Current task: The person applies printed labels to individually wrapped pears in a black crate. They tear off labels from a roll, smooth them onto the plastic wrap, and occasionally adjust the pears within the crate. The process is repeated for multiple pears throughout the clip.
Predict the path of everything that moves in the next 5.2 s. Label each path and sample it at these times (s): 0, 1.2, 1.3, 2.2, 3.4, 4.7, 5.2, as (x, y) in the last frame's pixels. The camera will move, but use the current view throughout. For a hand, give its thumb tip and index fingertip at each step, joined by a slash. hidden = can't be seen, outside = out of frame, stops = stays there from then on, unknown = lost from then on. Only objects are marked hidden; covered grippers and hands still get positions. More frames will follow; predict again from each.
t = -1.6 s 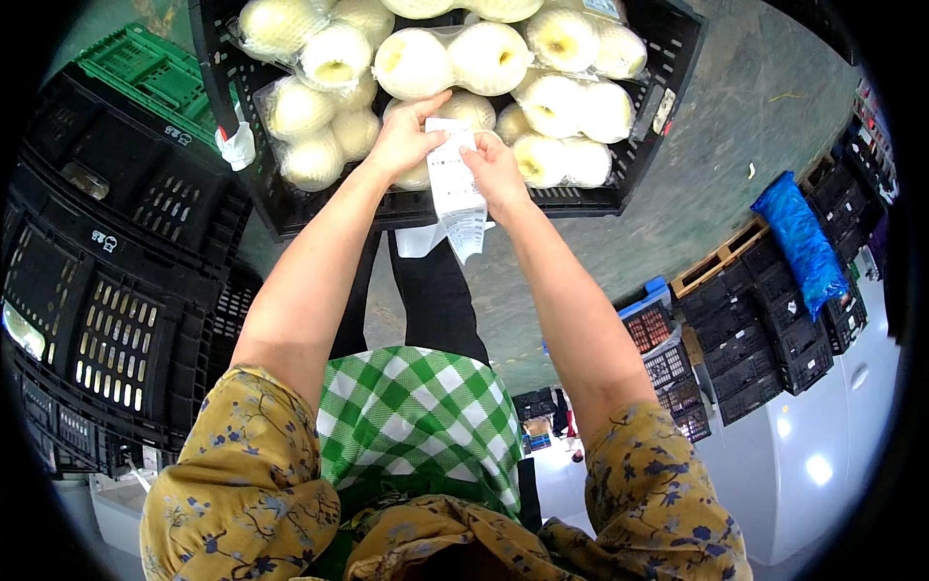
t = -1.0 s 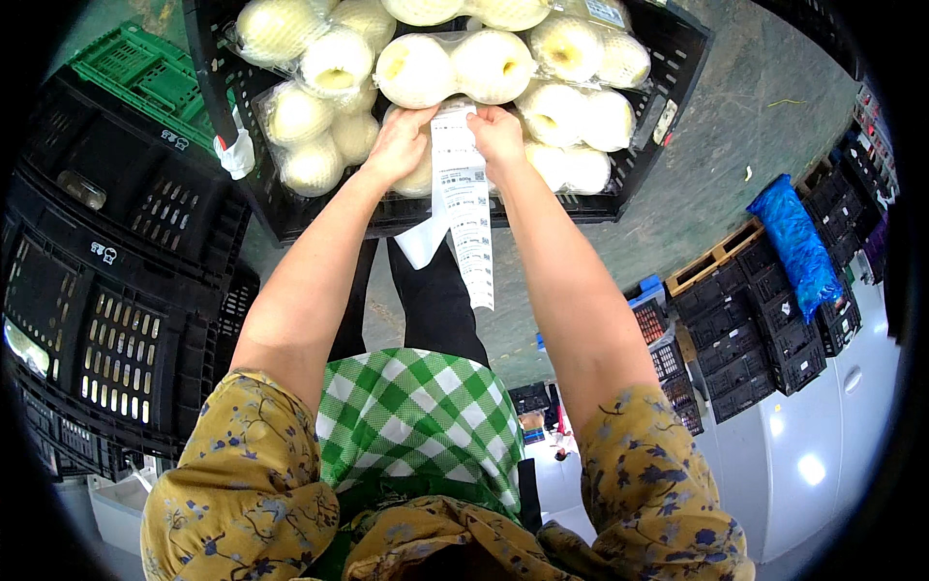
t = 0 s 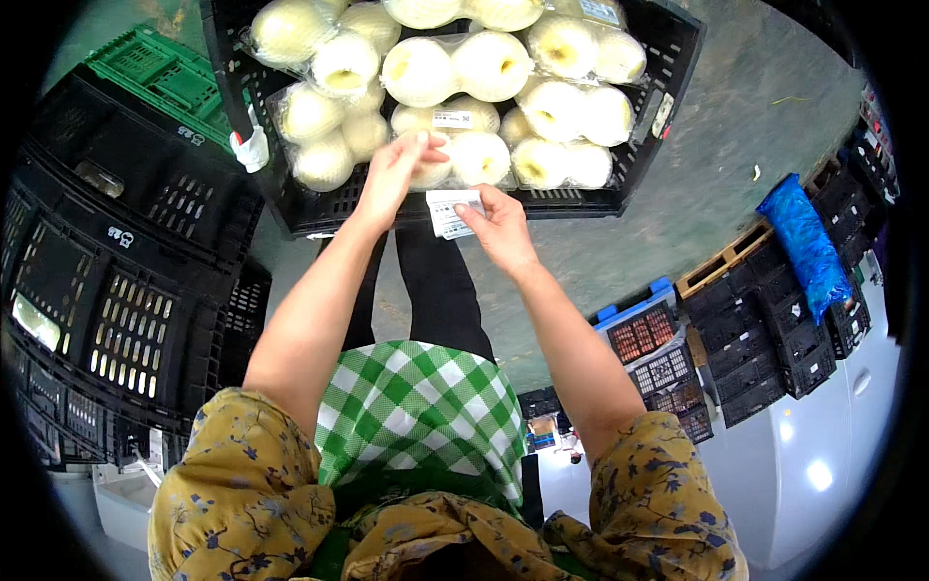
strip of printed labels: (454, 212) (421, 196) (414, 172) (334, 87) (313, 76) (371, 227) (373, 189)
left hand: (426, 143)/(438, 146) (390, 182)/(389, 164) (380, 154)/(379, 133) outside outside/(393, 13) (389, 188)/(386, 177) (396, 139)/(400, 122)
right hand: (458, 209)/(456, 203) (421, 192)/(431, 194) (414, 178)/(424, 182) (390, 28)/(377, 32) (369, 27)/(353, 33) (395, 207)/(383, 206) (384, 182)/(368, 179)

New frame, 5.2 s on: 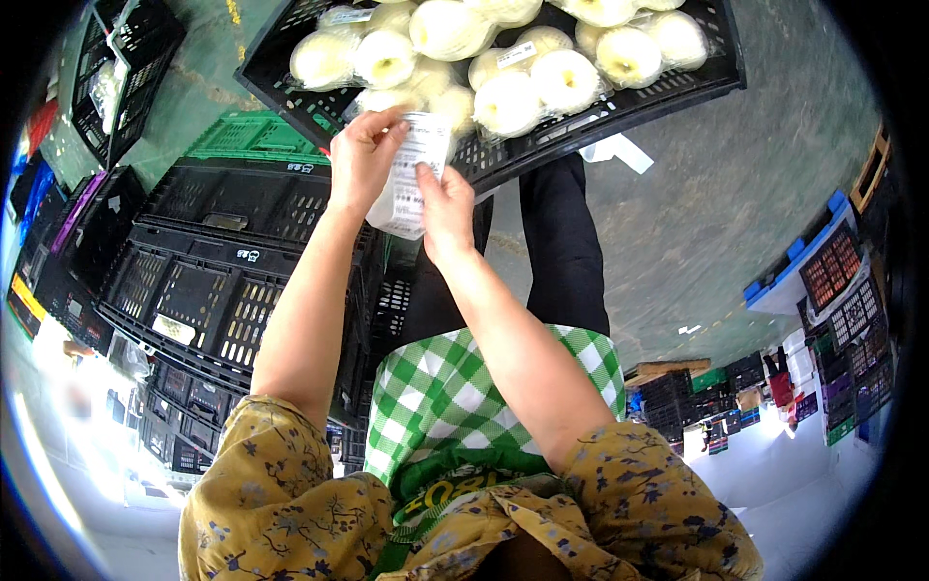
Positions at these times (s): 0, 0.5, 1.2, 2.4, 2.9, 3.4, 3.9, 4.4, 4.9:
strip of printed labels: (411, 174) (407, 154) (333, 158) (713, 211) (685, 241) (687, 240) (680, 253) (664, 271) (652, 274)
left hand: (402, 126)/(402, 111) (420, 116)/(425, 107) (470, 133)/(438, 125) (397, 69)/(381, 34) (467, 95)/(460, 57) (436, 48)/(419, 9) (347, 98)/(323, 67) (402, 160)/(398, 124) (489, 161)/(477, 119)
right hand: (422, 165)/(411, 167) (438, 128)/(422, 125) (426, 127)/(419, 122) (723, 222)/(720, 208) (694, 252)/(692, 238) (693, 253)/(689, 241) (687, 268)/(684, 256) (672, 281)/(669, 269) (661, 287)/(658, 275)

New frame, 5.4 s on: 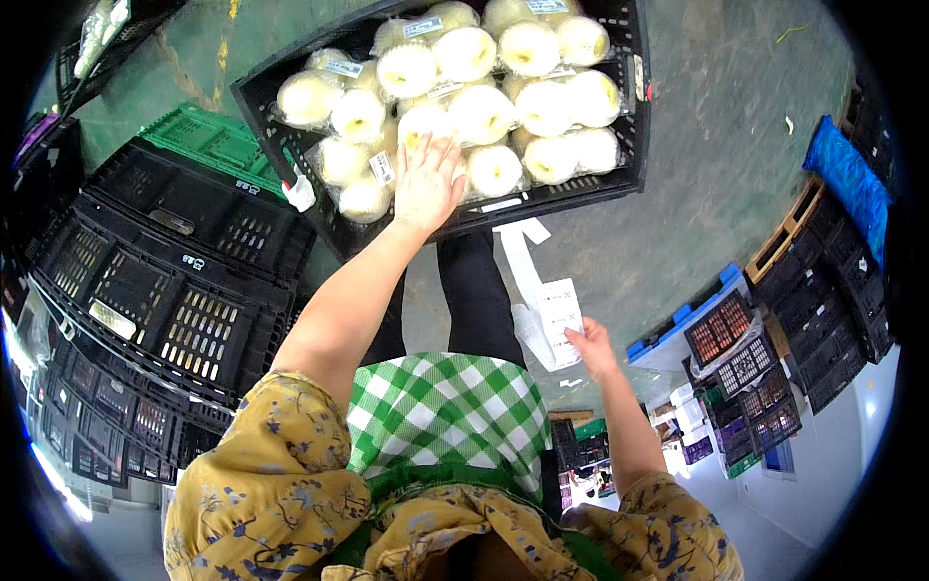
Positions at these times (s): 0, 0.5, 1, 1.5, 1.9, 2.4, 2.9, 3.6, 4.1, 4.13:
strip of printed labels: (560, 322) (588, 288) (635, 122) (682, 179) (750, 377) (776, 474) (723, 534) (805, 485) (840, 416) (842, 414)
black crate of packed pears: (450, 116) (450, 116) (442, 122) (472, 136) (596, 251) (351, 550) (343, 535) (440, 444) (408, 458) (414, 457)
left hand: (456, 175)/(454, 144) (407, 117)/(393, 82) (272, 159)/(284, 174) (273, 165)/(280, 181) (285, 487)/(210, 338) unknown
right hand: (565, 333)/(564, 324) (597, 299)/(596, 289) (639, 92)/(632, 83) (702, 152)/(698, 138) (792, 360)/(794, 334) (795, 484)/(810, 443) (731, 538)/(735, 524) (798, 498)/(803, 466) (856, 413)/(860, 398) (858, 409)/(862, 395)

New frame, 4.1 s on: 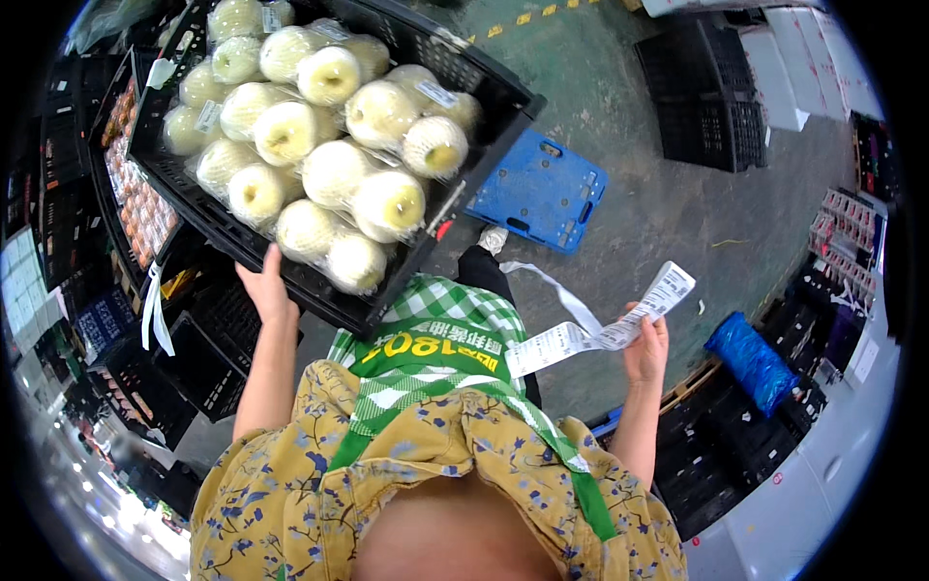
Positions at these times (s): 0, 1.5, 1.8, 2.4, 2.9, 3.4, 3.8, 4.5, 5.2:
strip of printed labels: (620, 330) (614, 353) (614, 351) (643, 347) (665, 340) (675, 347) (731, 307) (741, 65) outside
black crate of packed pears: (328, 142) (260, 127) stops
left hand: (272, 247)/(251, 238) (251, 229)/(218, 204) (359, 203)/(340, 181) (358, 200)/(343, 182) (357, 203)/(344, 187) (352, 202)/(340, 189) (331, 203)/(318, 189) (295, 270)/(279, 299) outside
right hand: (642, 322)/(641, 308) (617, 357)/(617, 350) (618, 352)/(617, 343) (648, 352)/(648, 343) (668, 346)/(669, 336) (673, 358)/(675, 348) (741, 299)/(741, 290) (746, 67)/(741, 66) outside

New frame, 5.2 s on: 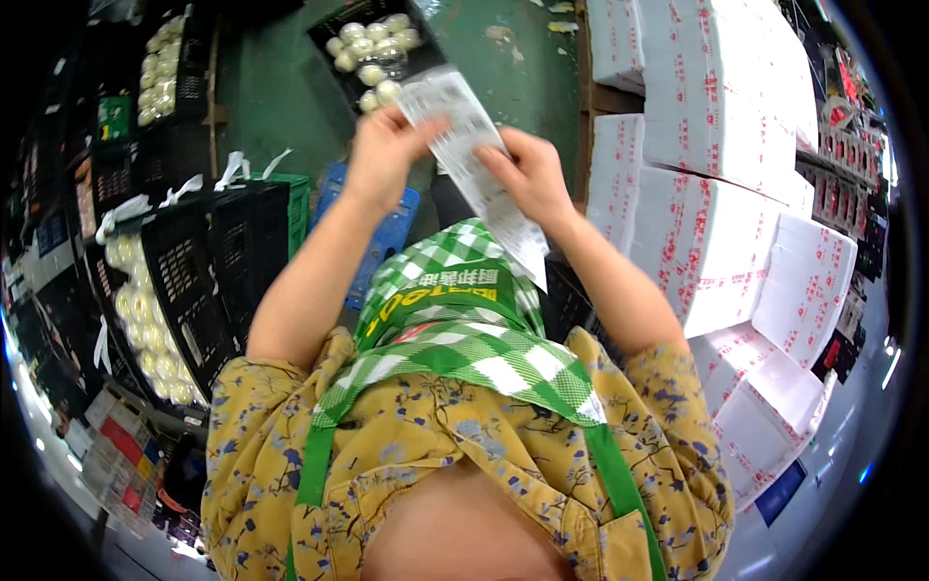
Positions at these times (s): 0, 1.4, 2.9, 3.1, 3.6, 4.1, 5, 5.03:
strip of printed labels: (473, 160) (348, 15) (390, 99) (387, 105) (386, 104) (383, 92) (371, 93) (369, 94)
clear clamshell with one pear: hidden outside (391, 60) (394, 53) (399, 55) (431, 84) stops
left hand: (436, 120)/(437, 98) (349, 20)/(353, 21) (383, 70)/(383, 64) (375, 68)/(375, 63) (374, 80)/(372, 78) (391, 113)/(390, 113) (343, 66)/(347, 79) (341, 66)/(347, 78)
right hand: (479, 161)/(494, 161) outside (405, 83)/(401, 85) (401, 90)/(397, 93) (397, 91)/(393, 93) (392, 79)/(388, 82) (371, 72)/(371, 73) (369, 72)/(370, 73)

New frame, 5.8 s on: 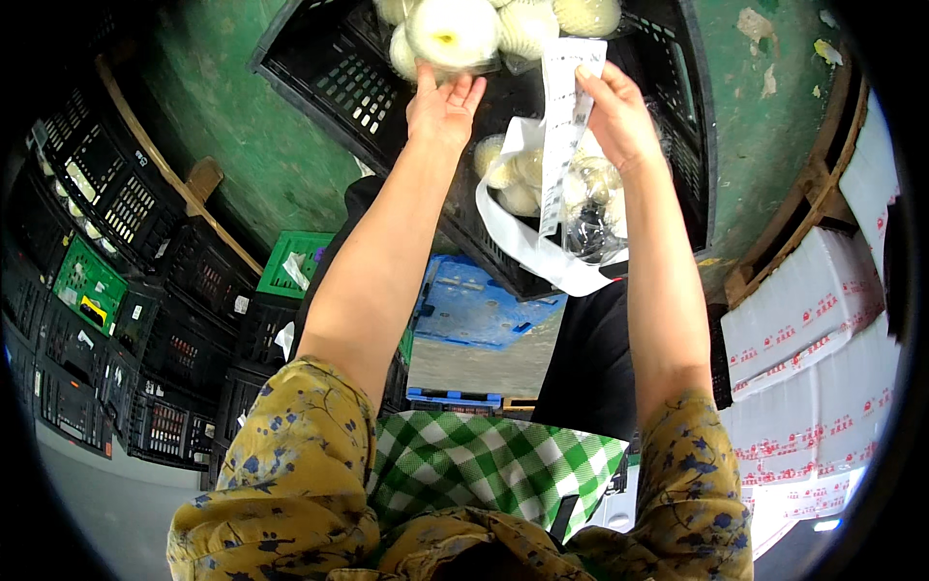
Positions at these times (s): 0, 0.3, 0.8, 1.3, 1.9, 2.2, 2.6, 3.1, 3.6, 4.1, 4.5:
strip of printed labels: (560, 131) (547, 133) (491, 131) (582, 141) (551, 131) (559, 123) (552, 123) (556, 142) (545, 159) (517, 136) (516, 139)
clear pack of four pears: (443, 32) (430, 33) (421, 32) (463, 19) (533, 14) (531, 16) (533, 16) (535, 16) (464, 39) (391, 44) (395, 47)
left hand: (418, 58)/(437, 66) (396, 63)/(422, 58) (408, 72)/(428, 60) (493, 72)/(485, 69) (531, 59)/(548, 57) (532, 62)/(554, 62) (523, 62)/(546, 54) (519, 60)/(549, 55) (415, 104)/(401, 102) (342, 79)/(333, 81) (344, 78)/(333, 80)
right hand: (579, 72)/(565, 61) (556, 87)/(545, 80) (449, 41)/(456, 38) (604, 73)/(593, 59) (536, 33)/(535, 44) (555, 18)/(553, 34) (551, 15)/(553, 39) (548, 56)/(549, 67) (548, 149)/(539, 147) (527, 115)/(517, 116) (523, 119)/(512, 118)

